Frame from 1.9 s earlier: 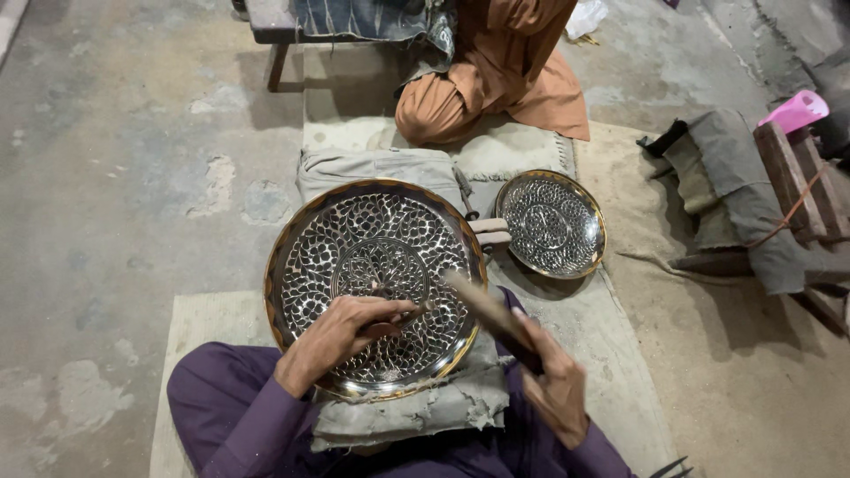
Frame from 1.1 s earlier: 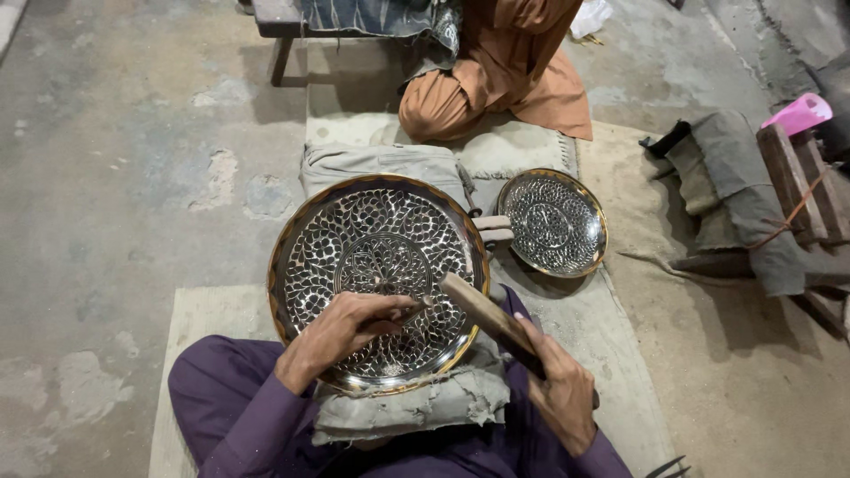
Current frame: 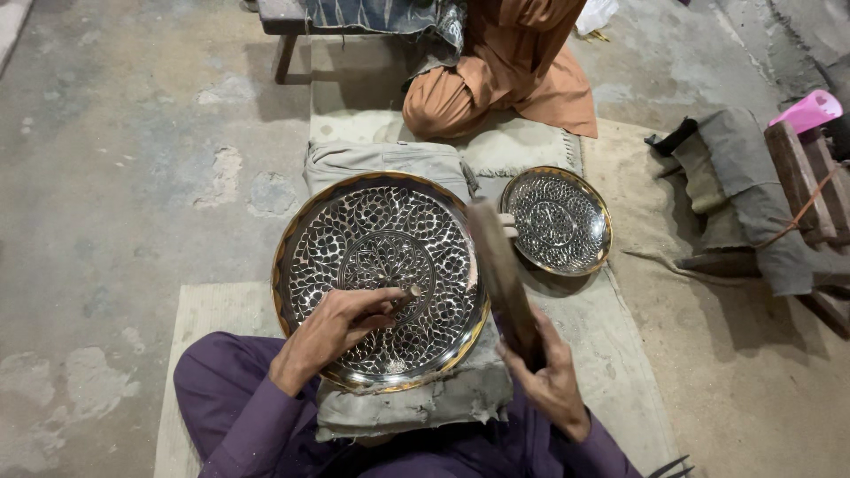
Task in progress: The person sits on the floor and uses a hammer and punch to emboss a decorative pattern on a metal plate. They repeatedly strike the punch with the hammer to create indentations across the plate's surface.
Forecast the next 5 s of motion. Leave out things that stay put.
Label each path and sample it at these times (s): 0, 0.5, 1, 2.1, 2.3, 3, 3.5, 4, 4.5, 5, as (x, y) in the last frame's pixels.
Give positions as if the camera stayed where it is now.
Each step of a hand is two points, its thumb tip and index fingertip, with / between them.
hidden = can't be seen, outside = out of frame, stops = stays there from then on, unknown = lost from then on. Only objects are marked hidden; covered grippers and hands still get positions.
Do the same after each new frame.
wooden mallet stick: (510, 295) (491, 311) (508, 305) (495, 324) (493, 328) (494, 331) (498, 335) (497, 336) (514, 338) (519, 321)
right hand: (503, 350)/(517, 302) (520, 334)/(506, 297) (523, 338)/(532, 287) (520, 351)/(506, 306) (515, 358)/(506, 311) (517, 360)/(507, 311) (513, 361)/(516, 316) (513, 362)/(516, 316) (526, 358)/(522, 312) (525, 350)/(532, 298)

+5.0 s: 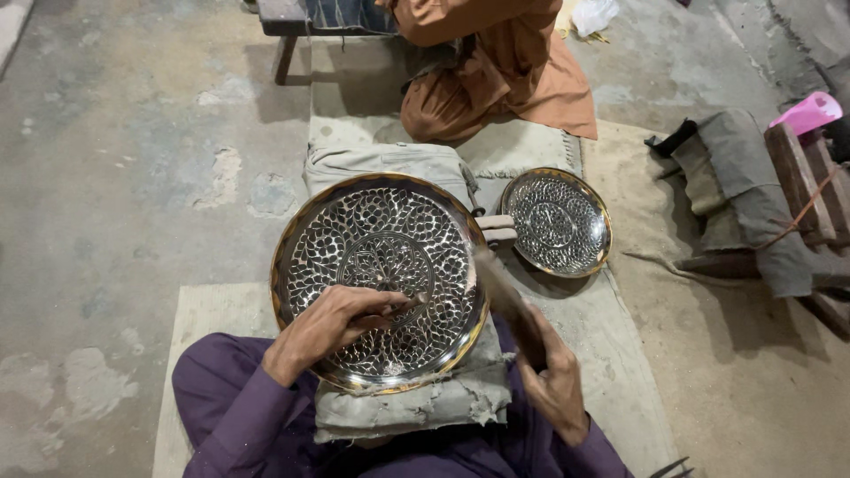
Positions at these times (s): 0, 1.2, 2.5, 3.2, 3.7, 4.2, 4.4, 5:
wooden mallet stick: (518, 323) (496, 341) (558, 400) (553, 318) (500, 267) (550, 253) (553, 307) (498, 270)
small metal punch: (409, 304) hidden (276, 392) (296, 379) (306, 375) (351, 317) (374, 305) (369, 310)
left hand: (388, 328)/(407, 295) (384, 327)/(411, 300) (291, 408)/(286, 380) (306, 400)/(305, 368) (317, 401)/(308, 367) (362, 349)/(353, 313) (381, 337)/(372, 292) (386, 332)/(369, 303)
right hand: (525, 351)/(531, 299) (515, 372)/(507, 316) (529, 413)/(541, 395) (518, 347)/(541, 324) (476, 311)/(493, 273) (502, 294)/(522, 266) (475, 342)/(495, 327) (509, 310)/(506, 257)

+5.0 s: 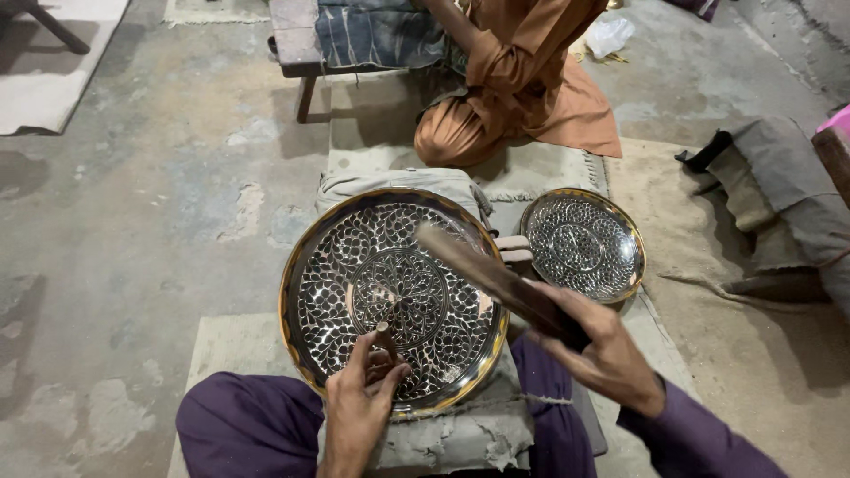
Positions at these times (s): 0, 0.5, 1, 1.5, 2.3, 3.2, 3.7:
wooden mallet stick: (518, 295) (487, 291) (479, 285) (481, 288) (478, 284) (482, 263) (502, 290)
right hand: (532, 339)/(525, 281) (530, 309)/(484, 263) (521, 284)/(472, 250) (521, 288)/(466, 258) (521, 296)/(475, 254) (525, 302)/(491, 238) (534, 289)/(477, 263)

